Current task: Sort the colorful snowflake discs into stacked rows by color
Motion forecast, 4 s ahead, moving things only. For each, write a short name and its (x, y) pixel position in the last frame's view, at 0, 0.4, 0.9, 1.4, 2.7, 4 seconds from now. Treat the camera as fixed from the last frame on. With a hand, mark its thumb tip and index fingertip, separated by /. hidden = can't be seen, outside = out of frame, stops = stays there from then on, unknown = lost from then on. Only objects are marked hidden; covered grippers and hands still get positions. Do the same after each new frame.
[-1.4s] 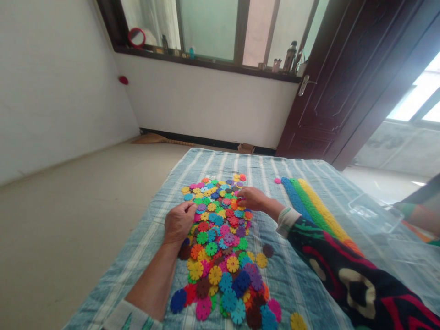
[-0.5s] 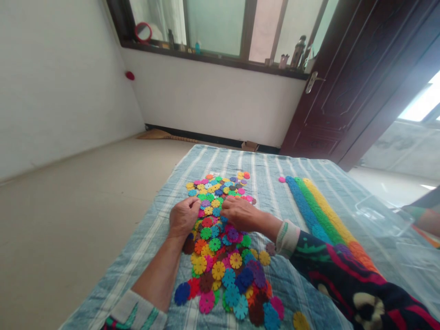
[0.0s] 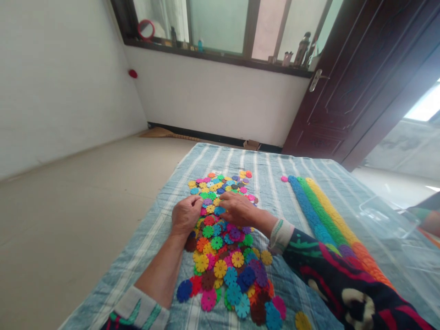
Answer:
light blue snowflake disc: hidden hidden hidden hidden (224, 202) (214, 203)
left hand: (201, 199)/(203, 201) (201, 199)/(204, 202) (201, 199)/(204, 201) (201, 199)/(204, 202) (224, 202)/(228, 196) (215, 198)/(219, 196)
right hand: (221, 216)/(222, 213) (217, 218)/(218, 211) (218, 220)/(217, 214) (218, 234)/(213, 230) (221, 207)/(217, 202) (223, 212)/(223, 208)

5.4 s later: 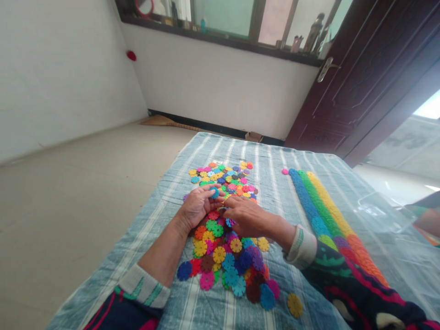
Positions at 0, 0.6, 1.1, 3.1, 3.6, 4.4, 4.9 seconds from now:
light blue snowflake disc: (215, 193) (214, 193) (216, 191) (280, 166) (283, 165) (279, 166) (279, 164)
right hand: (232, 223)/(226, 224) (216, 199)/(216, 196) (217, 193)/(217, 194) (273, 169)/(274, 165) unknown

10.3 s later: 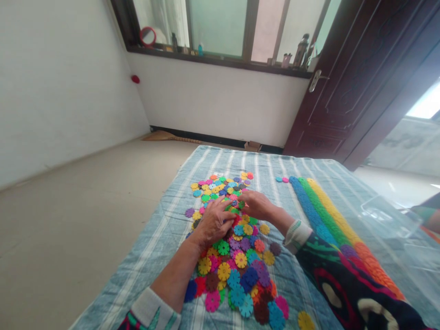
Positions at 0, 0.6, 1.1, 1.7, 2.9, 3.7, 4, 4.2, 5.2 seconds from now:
green snowflake disc: (241, 204) (243, 208) (253, 219) (253, 219) (236, 207) (232, 207) (228, 203) (223, 201) (232, 204)
left hand: (231, 220)/(237, 220) (232, 214)/(229, 214) (230, 217)/(232, 217) (227, 213)/(230, 215) (237, 207)/(233, 208) (232, 207)/(228, 206) (227, 203)/(223, 203) (223, 201)/(218, 201) (229, 205)/(224, 204)
right hand: (242, 206)/(240, 206) (247, 210)/(241, 209) (257, 221)/(253, 220) (257, 222)/(253, 219) (235, 212)/(236, 210) (230, 210)/(232, 210) (230, 210)/(229, 205) (229, 223)/(231, 221) (230, 209)/(231, 208)

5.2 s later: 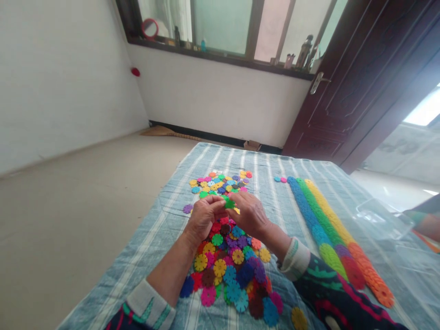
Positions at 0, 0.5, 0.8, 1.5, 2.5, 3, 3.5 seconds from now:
green snowflake disc: (229, 203) (223, 199) (221, 200) (221, 201) (222, 204) (231, 201) (269, 172)
right hand: (227, 207)/(228, 206) (224, 202)/(225, 203) (223, 205)/(223, 206) (221, 208)/(223, 206) (221, 207)/(225, 205) (231, 206)/(233, 200) (268, 175)/(269, 173)

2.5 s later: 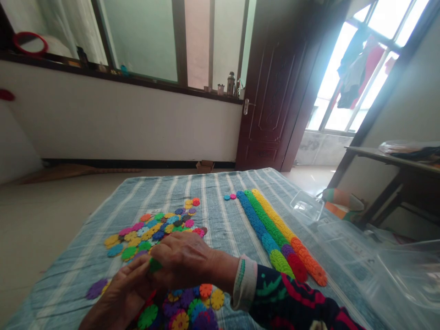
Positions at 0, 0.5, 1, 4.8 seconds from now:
green snowflake disc: (154, 266) (170, 254) (220, 197) (222, 202)
left hand: (160, 263)/(159, 260) (165, 264)/(165, 257) (158, 264)/(161, 258) (164, 265)/(168, 259)
right hand: (152, 272)/(160, 265) (170, 262)/(173, 252) (220, 200)/(221, 197) (228, 201)/(228, 196)

